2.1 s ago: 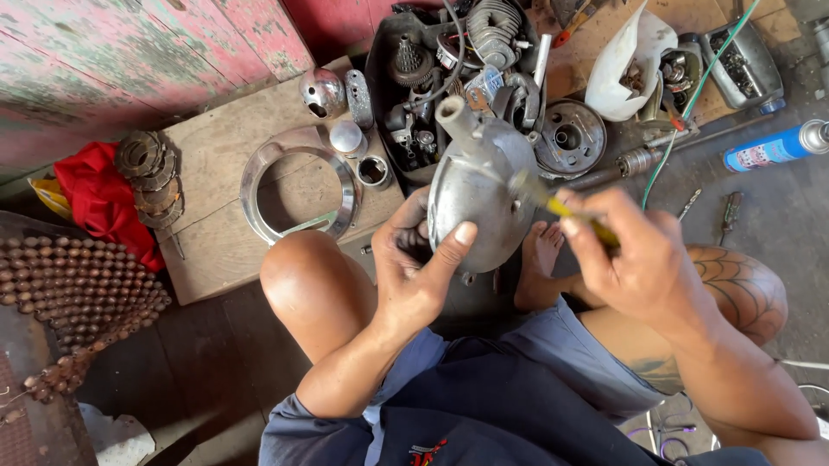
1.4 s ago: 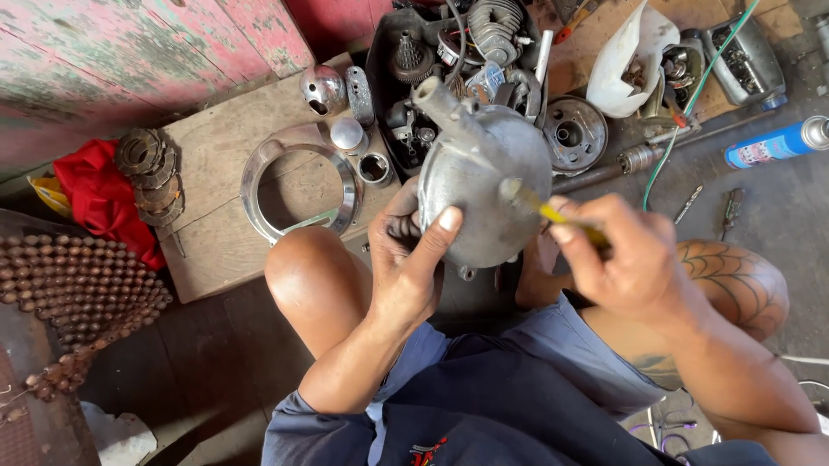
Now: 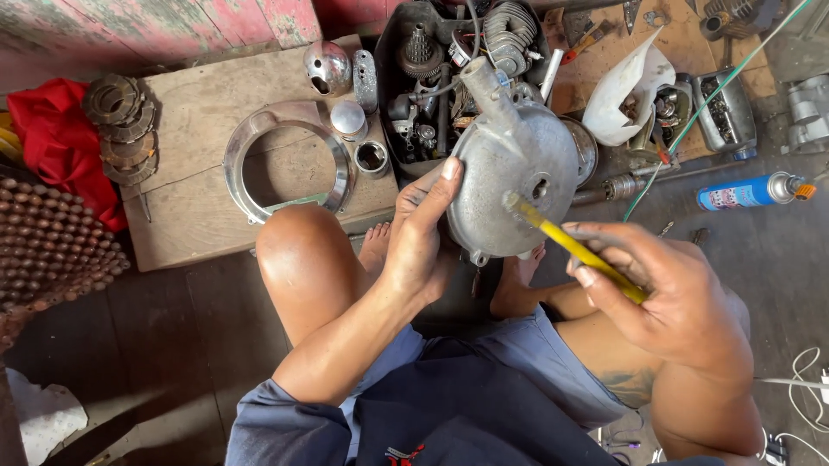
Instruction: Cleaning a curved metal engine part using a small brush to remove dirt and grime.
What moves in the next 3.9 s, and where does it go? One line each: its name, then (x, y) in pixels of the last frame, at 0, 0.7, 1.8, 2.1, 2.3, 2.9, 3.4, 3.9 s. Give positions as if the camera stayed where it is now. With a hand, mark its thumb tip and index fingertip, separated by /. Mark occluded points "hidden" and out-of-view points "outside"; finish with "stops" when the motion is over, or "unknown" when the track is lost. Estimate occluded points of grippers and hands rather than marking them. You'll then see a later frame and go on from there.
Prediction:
round silver metal engine cover: (513, 180) (512, 185) (504, 179) (492, 163) (487, 165) (482, 162) (501, 161) (547, 179)
yellow-handled wire brush: (570, 243) (572, 212) (587, 222) (571, 245) (576, 235) (596, 227) (573, 238) (688, 219)
left hand: (454, 166)/(478, 178) (451, 158)/(475, 176) (431, 149)/(454, 162) (413, 142)/(441, 139) (409, 145)/(437, 133) (399, 146)/(429, 132) (429, 155)/(464, 145) (552, 260)/(552, 216)
right hand: (582, 280)/(576, 233) (594, 231)/(595, 229) (612, 238)/(617, 238) (594, 260)/(599, 256) (594, 255)/(603, 249) (603, 241)/(610, 220) (588, 240)/(583, 223) (621, 262)/(659, 164)

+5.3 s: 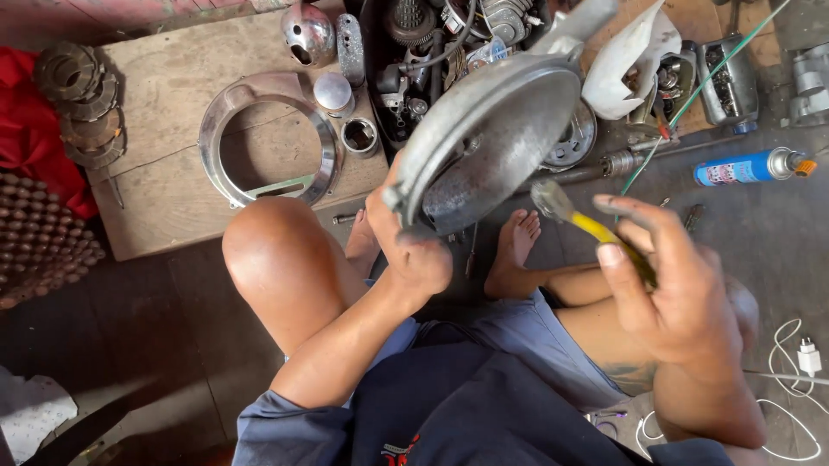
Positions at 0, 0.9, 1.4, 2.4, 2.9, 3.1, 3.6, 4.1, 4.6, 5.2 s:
round silver metal engine cover: (490, 140) (528, 183) (539, 194) (513, 131) (497, 138) (496, 144) (509, 175) (506, 173) (517, 150) (538, 175)
yellow-handled wire brush: (596, 230) (540, 260) (547, 255) (532, 262) (518, 272) (528, 271) (565, 179) (523, 233) (575, 211) (515, 245)
left hand: (404, 244)/(439, 138) (459, 259)/(476, 165) (458, 292)/(484, 174) (467, 167)/(486, 139) (460, 173)/(492, 148) (484, 181)/(488, 153) (520, 220)/(483, 203) (501, 229)/(486, 178) (517, 213)/(489, 175) (501, 246)/(511, 177)
right hand: (609, 249)/(612, 201) (559, 276)/(545, 264) (554, 272)/(546, 255) (553, 279)/(530, 255) (541, 288)/(513, 260) (555, 289)/(526, 258) (589, 204)/(579, 193) (542, 255)/(543, 248) (598, 240)/(593, 198) (545, 272)/(538, 268)

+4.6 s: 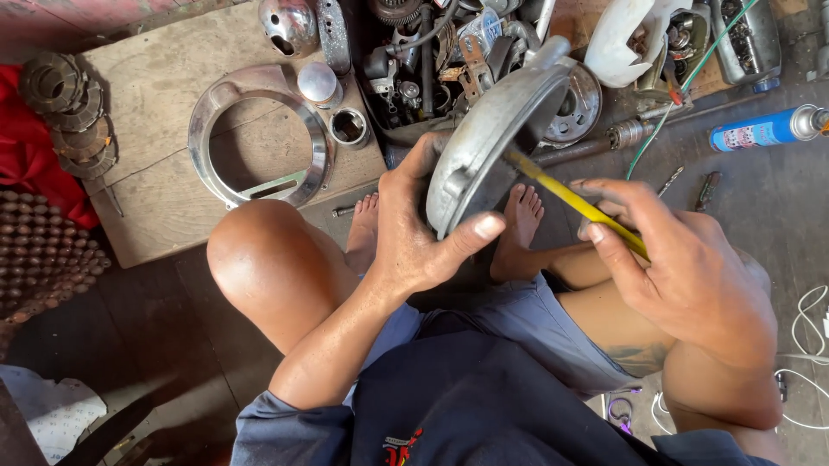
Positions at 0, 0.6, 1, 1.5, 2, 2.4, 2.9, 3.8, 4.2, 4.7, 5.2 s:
round silver metal engine cover: (496, 145) (517, 175) (522, 190) (516, 174) (500, 152) (512, 174) (558, 233) (523, 185) (491, 167) (500, 191) (508, 181)
yellow-handled wire brush: (573, 199) (507, 241) (501, 254) (495, 253) (551, 236) (649, 180) (659, 163) (690, 195) (562, 206) (549, 211) (563, 204)
left hand: (497, 217)/(471, 171) (475, 258)/(492, 175) (462, 283)/(494, 169) (465, 277)/(476, 163) (443, 277)/(470, 163) (411, 278)/(447, 156) (531, 271)/(546, 177) (439, 213)/(492, 151) (457, 253)/(461, 171) (491, 249)/(472, 179) (470, 250)/(471, 181)
right hand: (596, 230)/(592, 184) (539, 269)/(533, 263) (532, 287)/(525, 276) (530, 282)/(521, 272) (563, 257)/(561, 223) (581, 203)/(592, 224) (604, 175)/(633, 178) (671, 235)/(715, 187) (590, 228)/(589, 208) (581, 248)/(579, 234) (597, 243)/(581, 213)

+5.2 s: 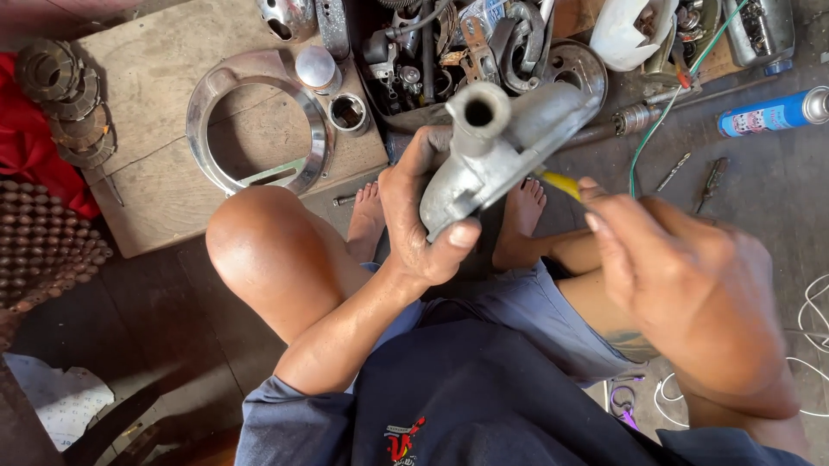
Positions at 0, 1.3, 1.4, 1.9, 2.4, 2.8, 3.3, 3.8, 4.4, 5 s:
round silver metal engine cover: (508, 158) (470, 182) (470, 174) (512, 167) (502, 170) (497, 158) (506, 161) stops
yellow-handled wire brush: (565, 185) (709, 280) (712, 272) (632, 237) (550, 201) (564, 210) (546, 203) (548, 196) (560, 206) (555, 210)
left hand: (468, 228)/(470, 160) (295, 221)/(391, 141) (294, 219)/(389, 130) (482, 261)/(465, 154) (478, 242)/(470, 144) (446, 236)/(457, 151) (448, 240)/(465, 146) (440, 229)/(468, 145) (421, 235)/(475, 150) (395, 206)/(471, 158)
right hand: (600, 225)/(584, 194) (736, 310)/(738, 266) (757, 302)/(751, 264) (601, 233)/(595, 245) (593, 237)/(579, 223) (607, 249)/(582, 213) (592, 255)/(571, 219) (590, 244)/(571, 210) (603, 259)/(586, 213) (605, 267)/(586, 225)

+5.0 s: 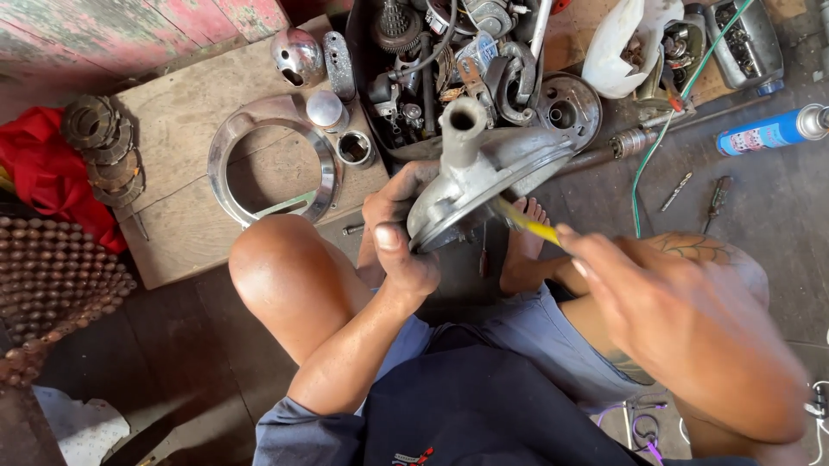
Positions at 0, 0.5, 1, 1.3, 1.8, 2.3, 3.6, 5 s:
round silver metal engine cover: (488, 185) (508, 188) (517, 218) (483, 258) (477, 295) (475, 294) (501, 235) (534, 159)
yellow-handled wire brush: (544, 232) (557, 244) (567, 198) (544, 248) (546, 276) (538, 283) (532, 220) (528, 188)
left hand: (385, 231)/(458, 187) (442, 182)/(450, 208) (493, 174)/(497, 193) (502, 208)/(514, 204) (519, 263)/(518, 261) (524, 262)/(517, 255) (506, 191)/(489, 214) (485, 185)/(495, 169)
right hand: (594, 284)/(574, 245) (604, 279)/(575, 248) (613, 233)/(594, 206) (596, 256)/(575, 250) (599, 294)/(573, 280) (613, 295)/(548, 282) (559, 238)/(575, 240) (564, 242)/(543, 203)

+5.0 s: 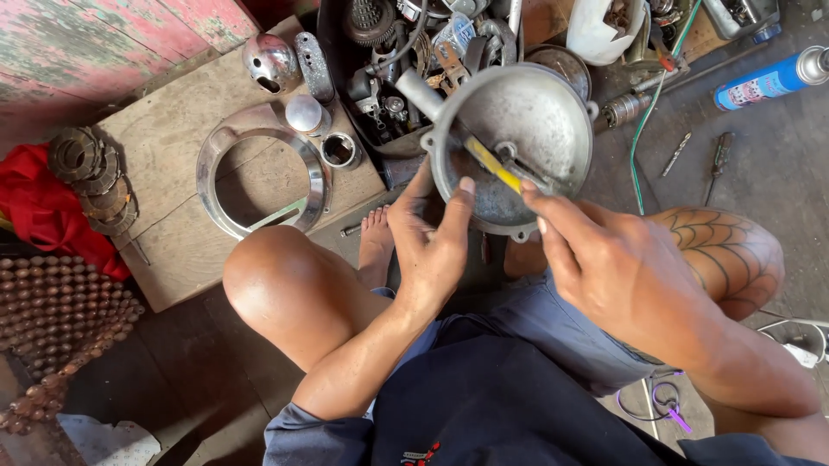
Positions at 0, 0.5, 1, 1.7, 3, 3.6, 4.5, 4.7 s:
round silver metal engine cover: (512, 149) (501, 152) (466, 151) (440, 151) (454, 150) (471, 159) (455, 161) (463, 165)
yellow-handled wire brush: (509, 179) (489, 192) (491, 211) (483, 227) (458, 214) (498, 215) (472, 217) (489, 223)
left hand: (465, 181)/(474, 163) (457, 187)/(462, 173) (390, 156)/(429, 134) (392, 181)/(391, 144) (380, 168)/(408, 173) (413, 177)/(421, 146) (388, 189)/(390, 169) (408, 199)/(418, 194)
right hand: (552, 231)/(526, 193) (531, 243)/(504, 204) (540, 258)/(511, 223) (531, 274)/(504, 244) (507, 259)/(477, 234) (542, 256)/(528, 239) (521, 237)/(497, 236) (534, 266)/(527, 254)

